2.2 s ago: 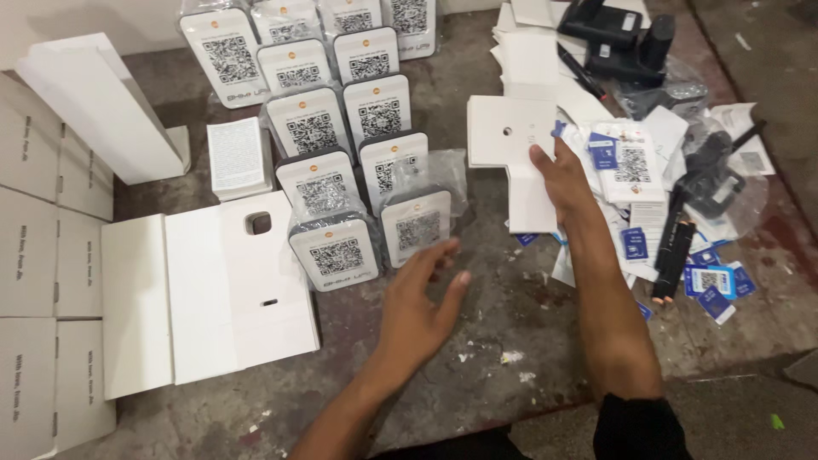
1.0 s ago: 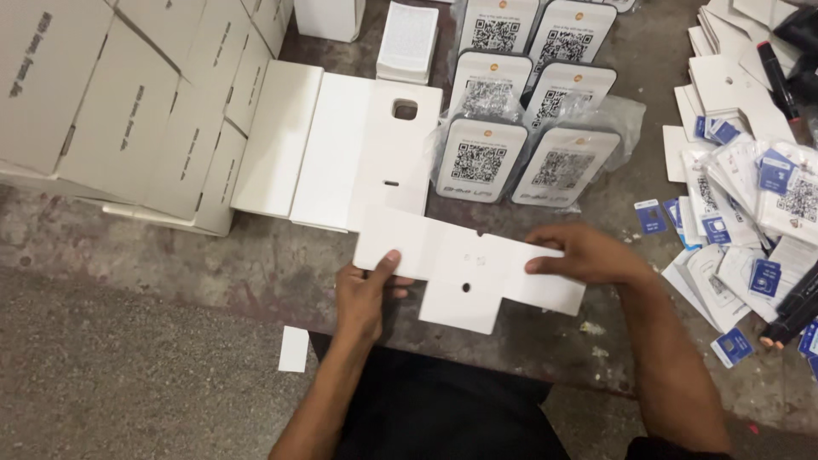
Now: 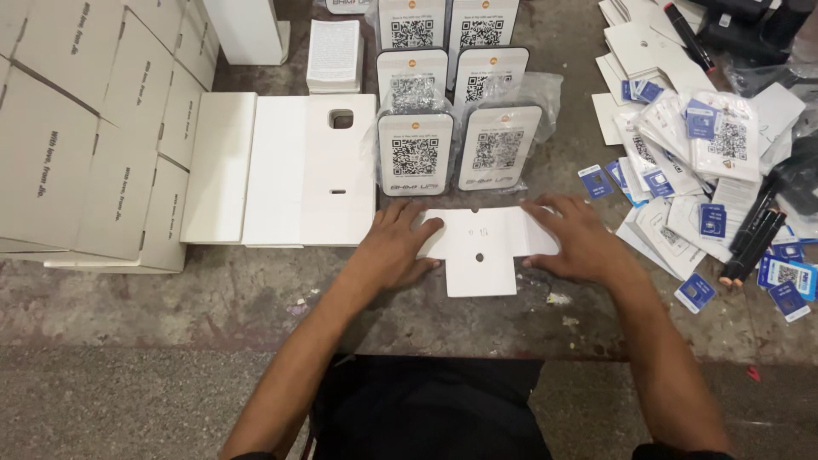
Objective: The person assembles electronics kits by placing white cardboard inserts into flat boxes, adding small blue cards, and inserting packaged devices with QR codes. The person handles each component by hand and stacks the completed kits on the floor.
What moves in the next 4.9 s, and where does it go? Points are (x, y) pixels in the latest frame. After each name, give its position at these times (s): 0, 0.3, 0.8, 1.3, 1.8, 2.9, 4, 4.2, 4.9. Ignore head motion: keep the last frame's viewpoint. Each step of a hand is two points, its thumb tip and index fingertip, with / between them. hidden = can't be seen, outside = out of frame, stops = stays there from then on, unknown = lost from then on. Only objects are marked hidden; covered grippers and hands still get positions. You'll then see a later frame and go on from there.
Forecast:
white T-shaped cardboard insert: (479, 240) (476, 239) (467, 242) (470, 263) stops
white T-shaped cardboard insert: (649, 54) (649, 54) (649, 54) (649, 54) (640, 50) outside (486, 159) (480, 193) (476, 220)
left hand: (434, 266)/(438, 223) (434, 262)/(442, 220) (431, 259)/(438, 218) (445, 265)/(435, 230) (434, 257)/(425, 232) (452, 248)/(443, 224) (435, 168)/(452, 174) (433, 190)/(445, 192) (392, 229)/(367, 195)
right hand: (527, 265)/(524, 205) (528, 259)/(528, 204) (522, 260)/(529, 197) (601, 147)/(614, 125) (610, 60)/(637, 48) outside/(721, 7) (592, 192)/(613, 156) (567, 183)/(596, 157) (551, 211)/(582, 174)

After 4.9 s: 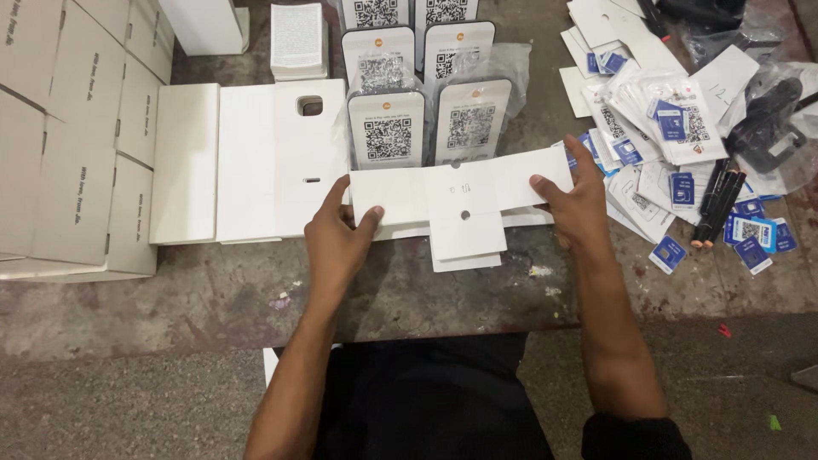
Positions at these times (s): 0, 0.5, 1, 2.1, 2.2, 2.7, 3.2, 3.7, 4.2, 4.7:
white T-shaped cardboard insert: (613, 28) (613, 28) (613, 28) (613, 28) (613, 28) (612, 13) (612, 12) (611, 12) outside (646, 0)
left hand: (378, 212)/(349, 179) (408, 235)/(384, 196) (412, 240)/(412, 181) (487, 185)/(479, 136) (526, 156)/(522, 114) (609, 89)/(609, 75) (596, 63)/(573, 61) (598, 45)/(575, 48) outside outside
right hand: (535, 183)/(563, 145) (526, 197)/(556, 163) (513, 231)/(504, 169) (564, 95)/(565, 81) (576, 68)/(580, 58) (611, 36)/(636, 20) (614, 51)/(648, 56) (625, 39)/(642, 38) outside (691, 31)/outside

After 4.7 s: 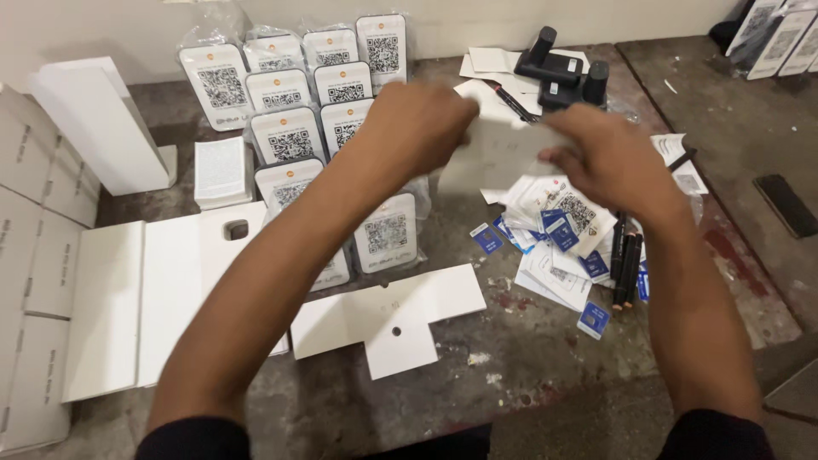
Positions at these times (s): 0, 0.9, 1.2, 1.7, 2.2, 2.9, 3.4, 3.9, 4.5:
white T-shaped cardboard insert: (492, 147) (364, 318) (367, 324) (373, 341) (391, 315) (391, 317) (387, 317) (388, 320) (392, 313)
left hand: (458, 132)/(452, 120) (324, 323)/(310, 311) (328, 325)/(312, 308) (339, 343)/(341, 306) (334, 355)/(327, 288) stops
right hand: (542, 157)/(543, 127) (414, 305)/(407, 288) (424, 308)/(415, 281) (432, 350)/(394, 291) (446, 320)/(417, 262) (444, 326)/(422, 269) (423, 345)/(404, 299) (400, 371)/(398, 332) (451, 324)/(434, 269)

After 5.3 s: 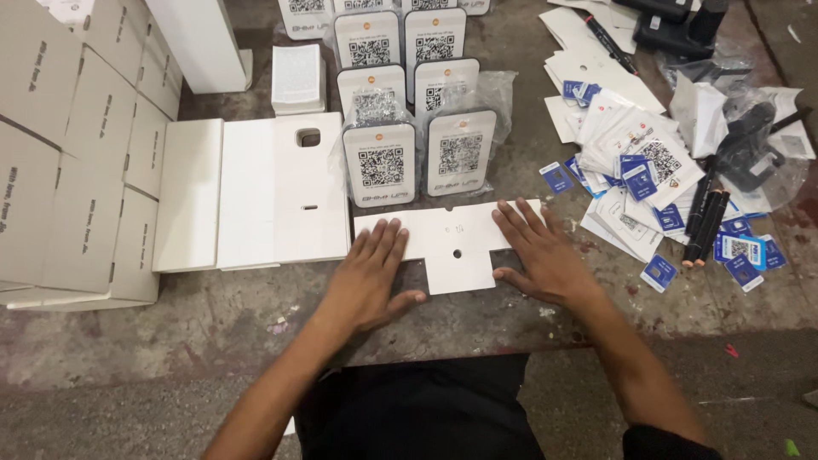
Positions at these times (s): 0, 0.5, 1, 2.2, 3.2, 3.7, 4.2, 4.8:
white T-shaped cardboard insert: (589, 73) (589, 73) (589, 73) (598, 66) outside (512, 0) (458, 128) (449, 241)
left hand: (425, 293)/(401, 227) (425, 300)/(400, 235) (440, 289)/(408, 221) (561, 80)/(532, 81) outside outside (355, 121)/(349, 113) (361, 259)/(350, 254)
right hand: (493, 272)/(501, 210) (493, 276)/(501, 215) (533, 220)/(541, 177) (615, 101)/(635, 100) outside (606, 32)/(620, 16) (558, 132)/(567, 111) (529, 212)/(531, 201)

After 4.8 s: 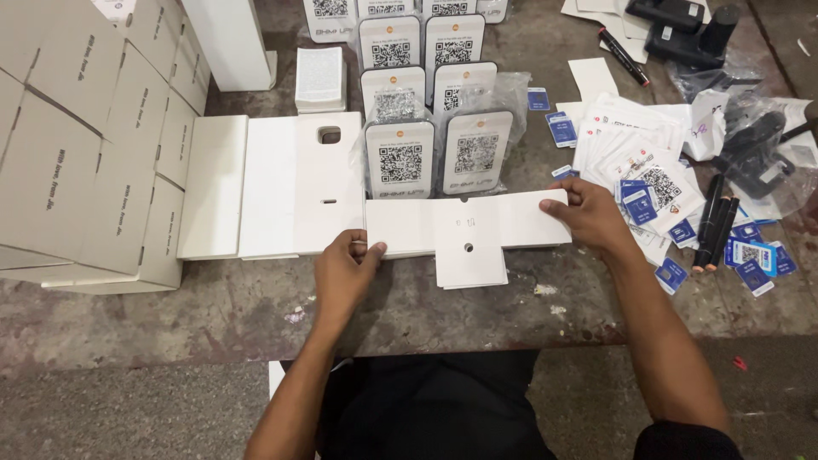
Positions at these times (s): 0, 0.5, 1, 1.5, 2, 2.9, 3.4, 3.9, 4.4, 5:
white T-shaped cardboard insert: (593, 89) (593, 89) (593, 89) (593, 89) (593, 89) (594, 97) (641, 20) (611, 51) (507, 166) (477, 222)
left hand: (380, 246)/(369, 241) (388, 253)/(363, 239) (424, 265)/(420, 203) (421, 265)/(417, 202) (443, 258)/(442, 193) (487, 218)/(481, 183) (490, 201)/(483, 168) (488, 158)/(464, 115) (476, 116)/(442, 73) (394, 223)/(373, 209)
right hand: (545, 205)/(547, 195) (540, 209)/(552, 190) (522, 255)/(514, 197) (523, 252)/(515, 195) (526, 229)/(530, 176) (585, 109)/(619, 104) outside outside (510, 126)/(505, 113) (526, 197)/(525, 187)

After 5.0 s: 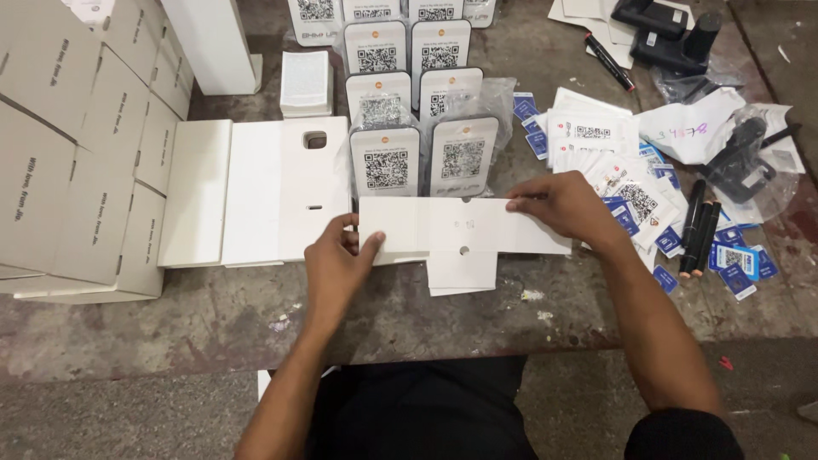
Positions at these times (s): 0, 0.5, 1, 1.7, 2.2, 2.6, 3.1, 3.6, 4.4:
bunch of white cardboard inserts: (597, 15) (597, 15) (597, 15) (597, 15) (597, 15) (597, 15) (602, 14) (583, 2) (589, 4)
black plastic device stand: (649, 15) (649, 15) (649, 15) (649, 15) (649, 15) (649, 15) (649, 15) outside (620, 6)
left hand: (381, 235)/(359, 221) (403, 267)/(386, 214) (397, 272)/(395, 207) (406, 274)/(400, 205) (487, 200)/(484, 142) (538, 76)/(537, 32) (533, 35)/(538, 29) outside outside
right hand: (513, 208)/(512, 197) (495, 254)/(486, 198) (503, 259)/(487, 201) (517, 222)/(514, 181) (583, 80)/(588, 77) (585, 42)/(590, 35) (581, 23)/(585, 12) (582, 14)/outside (580, 14)/outside

